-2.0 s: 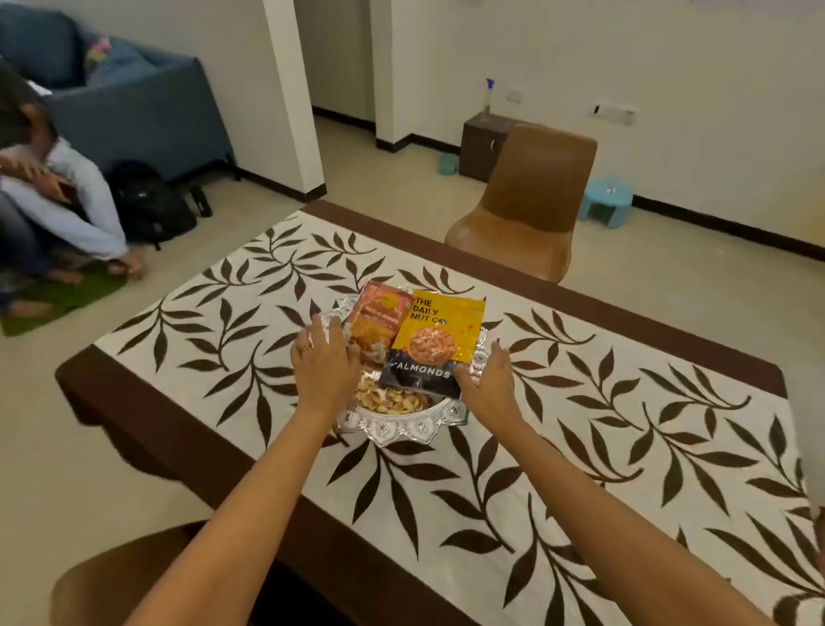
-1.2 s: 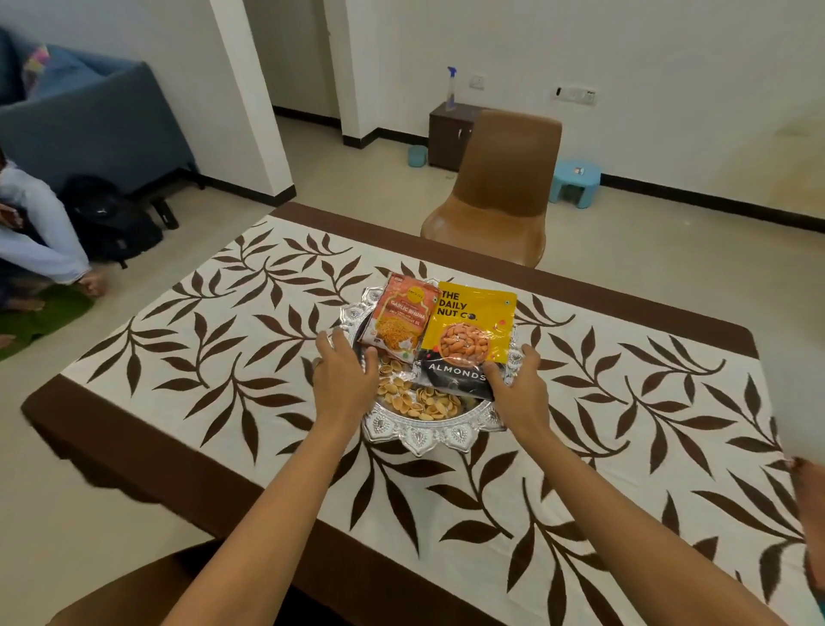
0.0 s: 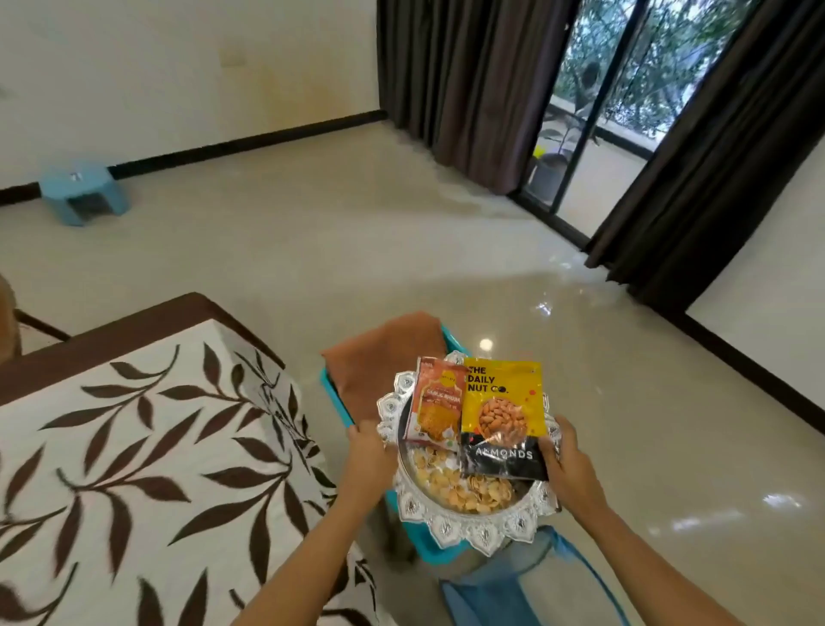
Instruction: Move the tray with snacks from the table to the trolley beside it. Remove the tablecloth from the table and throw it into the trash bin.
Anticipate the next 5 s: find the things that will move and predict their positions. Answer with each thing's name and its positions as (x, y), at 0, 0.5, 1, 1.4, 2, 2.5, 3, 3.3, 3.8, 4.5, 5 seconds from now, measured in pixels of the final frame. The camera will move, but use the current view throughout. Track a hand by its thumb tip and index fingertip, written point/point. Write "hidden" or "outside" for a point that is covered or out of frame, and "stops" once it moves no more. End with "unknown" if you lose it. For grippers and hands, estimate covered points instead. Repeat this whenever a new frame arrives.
silver tray with snack packets: (469, 454) (460, 465) (450, 453) stops
brown and white leaf-patterned tablecloth: (142, 478) (142, 478) (142, 478) (142, 478) (142, 478) outside outside outside outside outside outside
left hand: (386, 439)/(378, 426) (392, 458)/(381, 444) (377, 454)/(359, 433) (90, 596)/(80, 576) outside outside outside outside outside outside outside
right hand: (539, 435)/(552, 416) (514, 450)/(525, 434) (490, 464)/(502, 434) outside/(159, 582) outside outside/(142, 599) outside outside outside outside outside

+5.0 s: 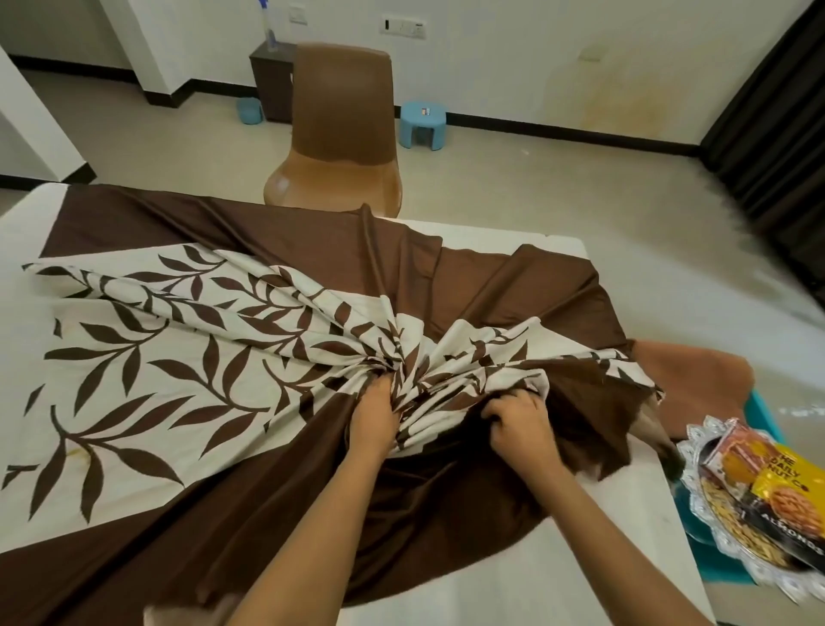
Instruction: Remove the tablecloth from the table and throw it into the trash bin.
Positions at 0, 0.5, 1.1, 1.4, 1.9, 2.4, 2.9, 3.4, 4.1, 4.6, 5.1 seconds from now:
brown and white leaf-patterned tablecloth: (355, 381) (350, 399) (336, 413) (339, 415) (341, 399) (354, 397) (383, 394) (383, 415) (367, 430) (354, 428) (360, 401)
left hand: (393, 403)/(394, 372) (400, 445)/(425, 434) (414, 466)/(437, 514) (373, 425)/(395, 467) (417, 418)/(355, 421) (398, 437)/(376, 402) (393, 457)/(426, 433) (375, 466)/(401, 480) (413, 409)/(338, 371) (380, 473)/(415, 397) (347, 434)/(276, 376)
right hand: (495, 421)/(482, 413) (468, 370)/(515, 377) (414, 401)/(417, 373) (416, 407)/(420, 378) (389, 487)/(387, 452) (470, 401)/(492, 420) (451, 387)/(505, 407) (405, 398)/(402, 402) (409, 423)/(406, 437) (410, 364)/(420, 349) (411, 411)/(418, 372)

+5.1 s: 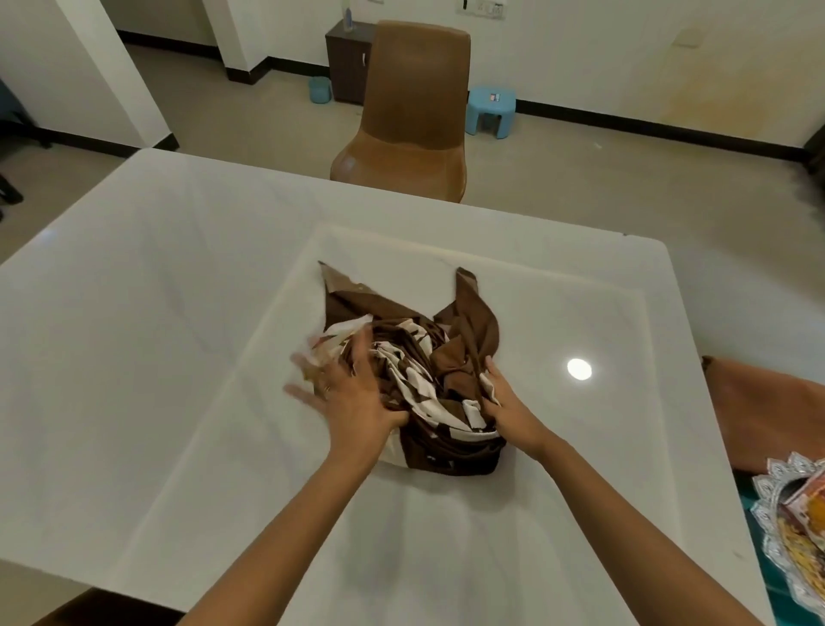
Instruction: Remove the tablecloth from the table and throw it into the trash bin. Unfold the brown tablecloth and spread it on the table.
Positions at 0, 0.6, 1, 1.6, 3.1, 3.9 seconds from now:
brown and white leaf-patterned tablecloth: (415, 385) (457, 398) (626, 476) outside outside hidden
left hand: (406, 415)/(345, 349) (450, 383)/(410, 365) (632, 465)/(600, 416) outside outside (777, 410)/(732, 397)
right hand: (469, 401)/(479, 362) (477, 383)/(466, 395) (638, 490)/(676, 461) outside outside outside

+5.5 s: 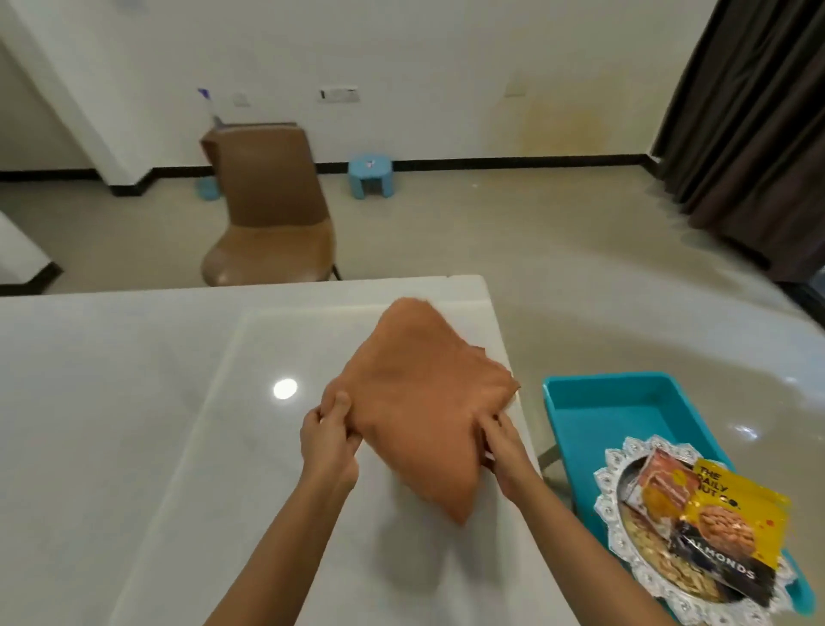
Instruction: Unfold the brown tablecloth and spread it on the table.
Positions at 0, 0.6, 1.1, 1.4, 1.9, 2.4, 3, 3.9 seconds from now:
plain orange-brown tablecloth: (420, 400) (307, 479) (300, 475) (294, 477) (269, 483) (196, 459) (214, 486) (274, 519)
left hand: (347, 388)/(344, 392) (227, 581)/(243, 570) (286, 553)/(277, 533) (302, 557)/(292, 540) (305, 514)/(302, 530) (86, 450)/(108, 426) (130, 550)/(157, 523) (202, 507)/(189, 467)
right hand: (469, 410)/(472, 403) (363, 486)/(398, 472) (345, 498)/(391, 461) (354, 477)/(372, 453) (285, 459)/(289, 448) (327, 341)/(327, 322) (388, 457)/(397, 413) (342, 508)/(406, 470)

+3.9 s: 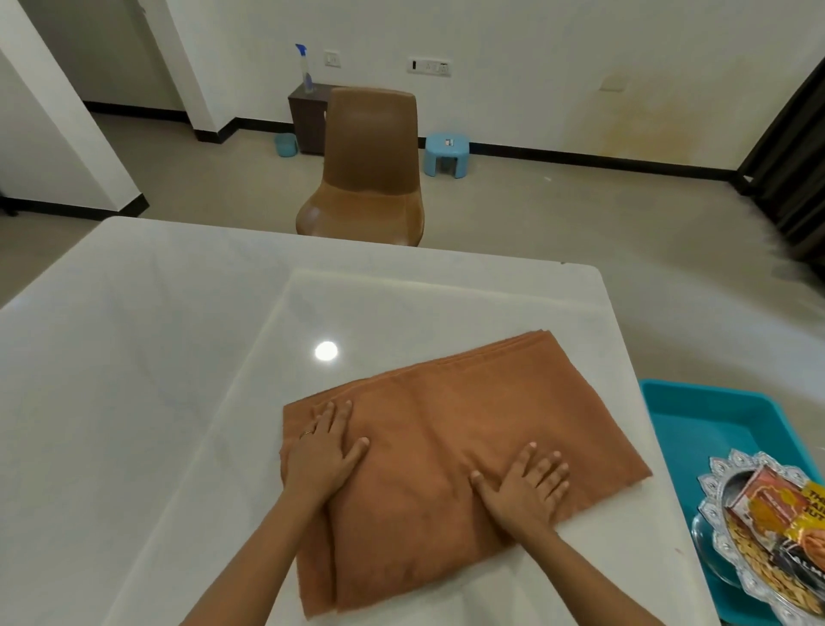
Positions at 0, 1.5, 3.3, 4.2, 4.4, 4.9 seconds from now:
plain orange-brown tablecloth: (438, 458) (489, 435) (389, 442) (401, 415) (399, 411) (417, 413)
left hand: (367, 436)/(343, 399) (437, 456)/(398, 441) (351, 472)/(324, 415) (512, 585)/(479, 490) (531, 553)/(498, 492) (463, 402)/(470, 409)
right hand: (477, 462)/(537, 439) (538, 428)/(525, 420) (537, 489)/(606, 500) (514, 437)/(568, 427) (517, 407)/(562, 383) (556, 445)/(569, 435)

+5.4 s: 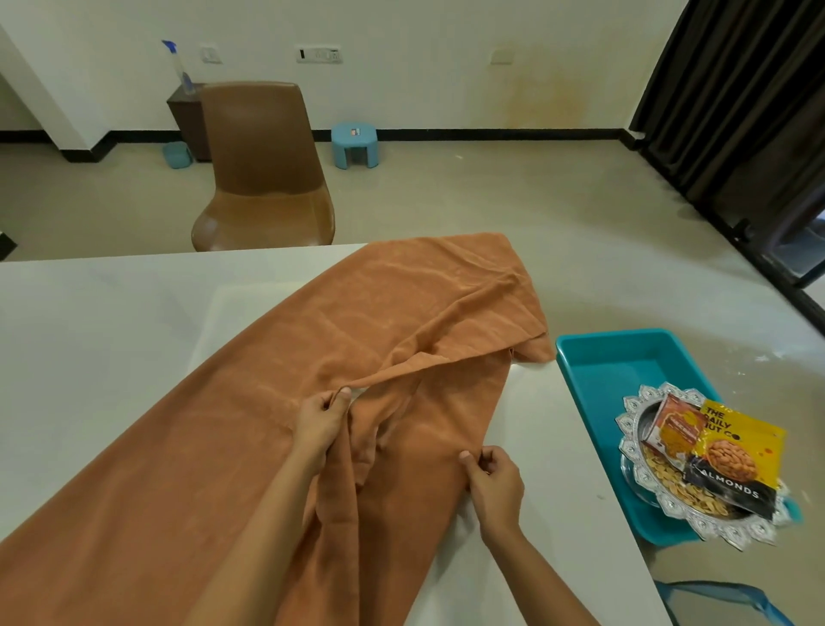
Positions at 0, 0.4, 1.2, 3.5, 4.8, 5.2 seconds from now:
plain orange-brown tablecloth: (329, 439) (338, 445) (330, 472) (352, 421) (338, 448) (349, 452)
left hand: (345, 385)/(349, 412) (259, 358)/(270, 382) (349, 404)/(369, 418) (232, 436)/(236, 448) (329, 381)/(314, 359) (350, 396)/(351, 369)
right hand: (463, 451)/(470, 464) (508, 462)/(508, 462) (373, 406)/(374, 423) (338, 455)/(344, 413) (365, 482)/(370, 453) (417, 403)/(428, 390)

